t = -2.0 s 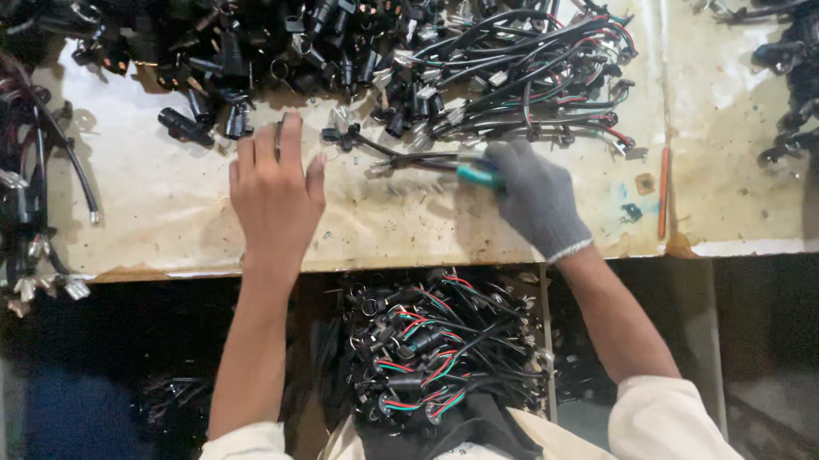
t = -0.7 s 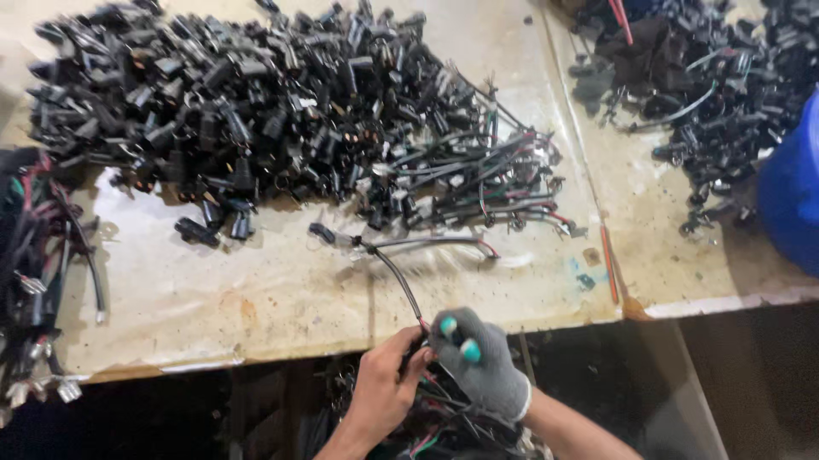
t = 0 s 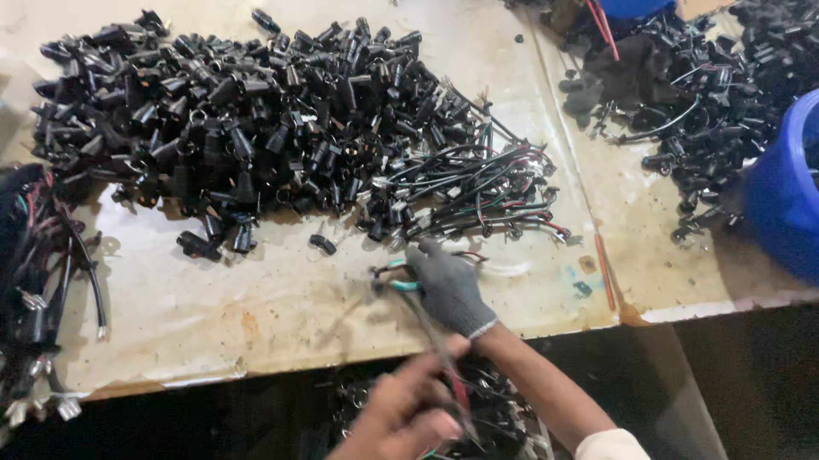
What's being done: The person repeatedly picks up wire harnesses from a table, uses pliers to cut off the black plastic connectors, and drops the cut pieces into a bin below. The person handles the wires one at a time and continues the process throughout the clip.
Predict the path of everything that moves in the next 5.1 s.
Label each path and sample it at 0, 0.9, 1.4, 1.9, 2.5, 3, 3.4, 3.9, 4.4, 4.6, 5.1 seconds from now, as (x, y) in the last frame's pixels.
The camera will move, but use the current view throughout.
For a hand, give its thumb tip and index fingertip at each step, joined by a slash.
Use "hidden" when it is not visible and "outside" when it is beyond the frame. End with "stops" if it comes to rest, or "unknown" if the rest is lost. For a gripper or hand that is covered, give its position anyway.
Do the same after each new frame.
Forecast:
teal-handled pliers: (404, 277) (416, 299) (468, 328) (466, 342) (486, 313) (524, 316) (430, 388) (530, 332) (550, 310) (496, 280) (457, 286)
black wire harness: (429, 259) (402, 266) (412, 306) (408, 278) (422, 291) (406, 291) (359, 307) (373, 320) (358, 326) (401, 355) hidden
black ignition switch barrel: hidden hidden hidden hidden (377, 288) (394, 336) (395, 359) (412, 377) (419, 377) hidden hidden
left hand: (449, 418)/(456, 346) (309, 272)/(313, 253) (318, 256)/(318, 249) (350, 236)/(350, 219) (373, 306)/(370, 282) (400, 343)/(408, 323) (420, 360)/(416, 340) (431, 381)/(428, 355) (444, 380)/(434, 339) (418, 393)/(426, 345) (329, 306)/(318, 293)
right hand: (409, 277)/(415, 253) (433, 294)/(431, 283) (486, 334)/(474, 304) (459, 337)/(474, 322) (482, 317)/(486, 296) (486, 333)/(490, 324) (422, 367)/(423, 350) (481, 338)/(487, 345) (505, 326)/(508, 334) (465, 295)/(465, 284) (463, 280)/(463, 269)

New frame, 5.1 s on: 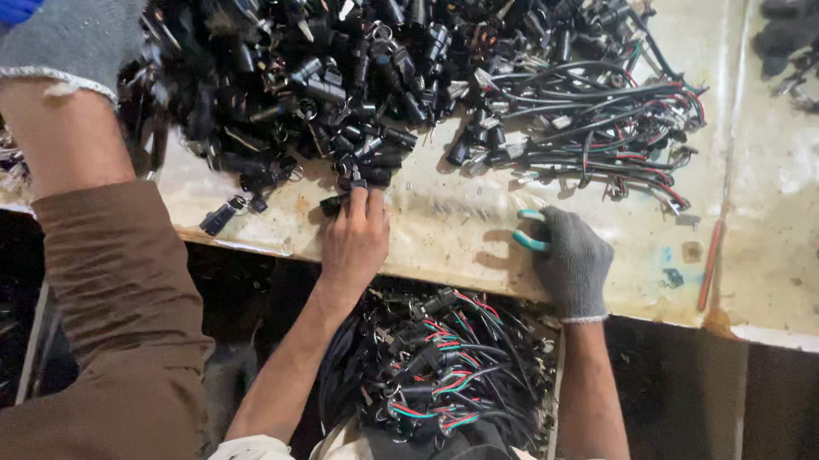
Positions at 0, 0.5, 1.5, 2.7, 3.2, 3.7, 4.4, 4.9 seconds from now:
teal-handled pliers: (530, 230) (535, 219) (533, 225) (519, 227) (543, 224) (450, 263) (577, 76) (540, 153)
bunch of wire harnesses: (591, 125) (591, 125) (591, 125) (591, 125) (591, 125) (591, 125) (589, 125) (543, 194)
left hand: (387, 213)/(379, 195) (408, 222)/(401, 211) (350, 228)/(344, 217) (468, 254)/(485, 236) (230, 183)/(143, 146) (296, 131)/(224, 98) (280, 122)/(229, 95) (253, 135)/(240, 99)
right hand: (539, 225)/(544, 214) (539, 212)/(546, 204) (541, 223)/(549, 214) (536, 229)/(544, 219) (540, 215)/(551, 208) (458, 253)/(439, 218) (566, 77)/(585, 58) (552, 161)/(571, 137)

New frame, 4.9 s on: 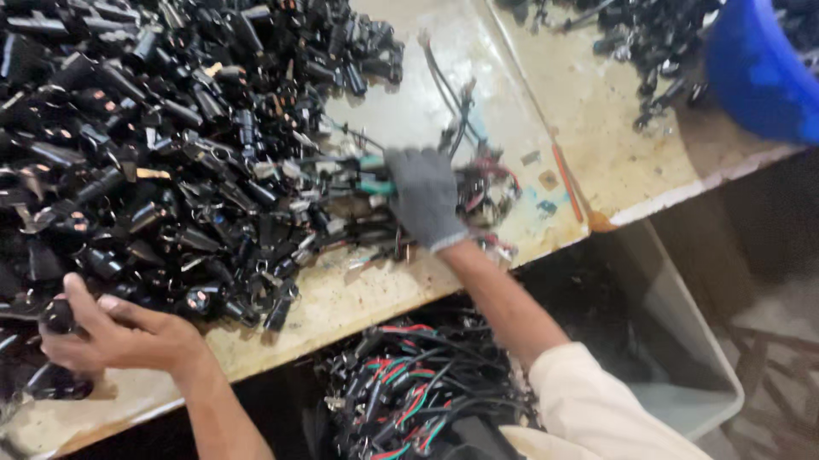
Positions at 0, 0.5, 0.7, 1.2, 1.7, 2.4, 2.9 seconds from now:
teal-handled pliers: (374, 175) (426, 259) (471, 265) (438, 307) (442, 383) (491, 258) (419, 274)
black wire harness: hidden (367, 240) (367, 240) (363, 244) (312, 297) (299, 333) hidden
black ignition switch barrel: (60, 317) (202, 351) (284, 363) (376, 331) (388, 342) (403, 365) hidden
left hand: (103, 306)/(73, 280) (212, 367)/(197, 337) (286, 363)/(292, 346) (382, 333)/(389, 314) (400, 345)/(404, 325) (420, 370)/(391, 309) (303, 317)/(278, 304)
right hand: (388, 175)/(386, 151) (416, 248)/(410, 230) (458, 262)/(454, 242) (451, 291)/(441, 277) (432, 352)/(421, 339) (445, 291)/(452, 290) (423, 285)/(416, 269)

